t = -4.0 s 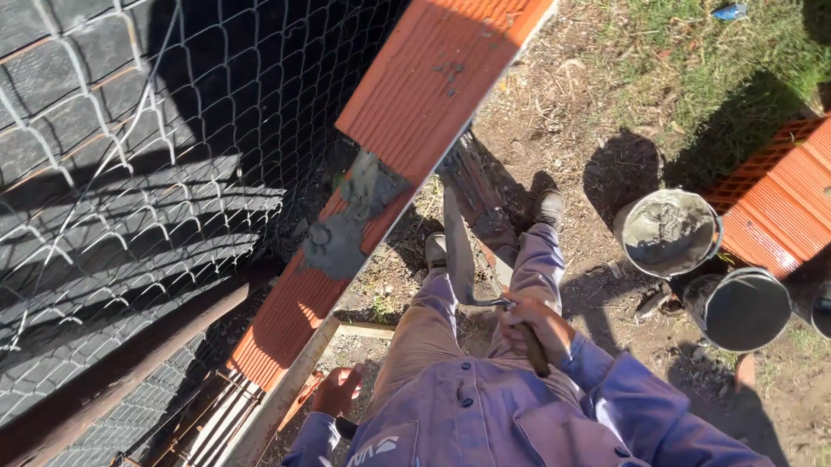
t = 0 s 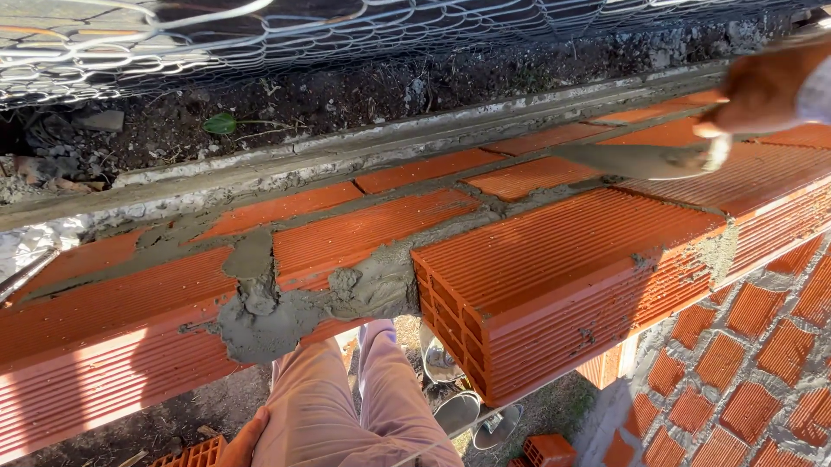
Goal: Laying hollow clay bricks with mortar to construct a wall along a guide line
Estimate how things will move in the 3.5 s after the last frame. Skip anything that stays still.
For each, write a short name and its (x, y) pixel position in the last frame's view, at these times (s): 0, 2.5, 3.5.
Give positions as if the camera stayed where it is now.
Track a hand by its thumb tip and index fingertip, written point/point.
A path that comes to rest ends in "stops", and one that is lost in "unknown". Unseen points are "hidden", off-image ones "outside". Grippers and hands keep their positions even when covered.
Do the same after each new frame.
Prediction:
steel masonry trowel: (643, 161) (694, 100) (386, 214)
left hand: (266, 425)/(262, 409) (266, 442)/(255, 406) (263, 410)/(270, 401)
right hand: (693, 125)/(715, 152) (748, 115)/(788, 129) (437, 224)/(500, 213)

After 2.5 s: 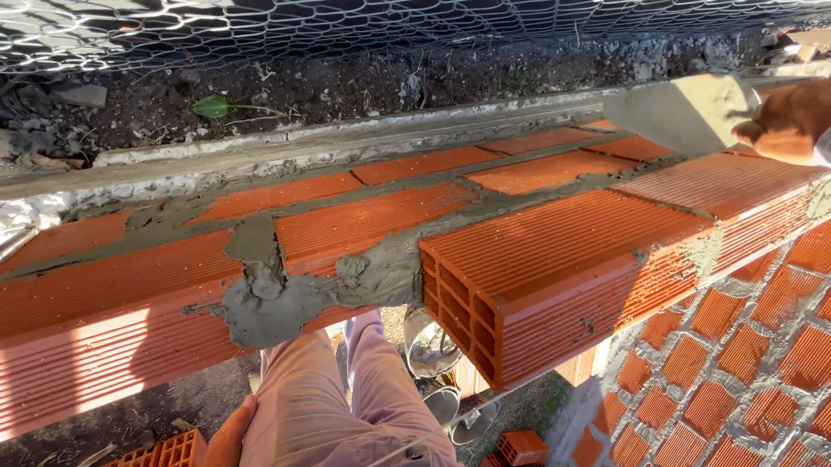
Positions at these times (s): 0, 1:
steel masonry trowel: (686, 114) (400, 207)
left hand: (258, 431)/(247, 395) (252, 399)/(258, 391)
right hand: (735, 132)/(769, 148) (452, 219)/(511, 211)

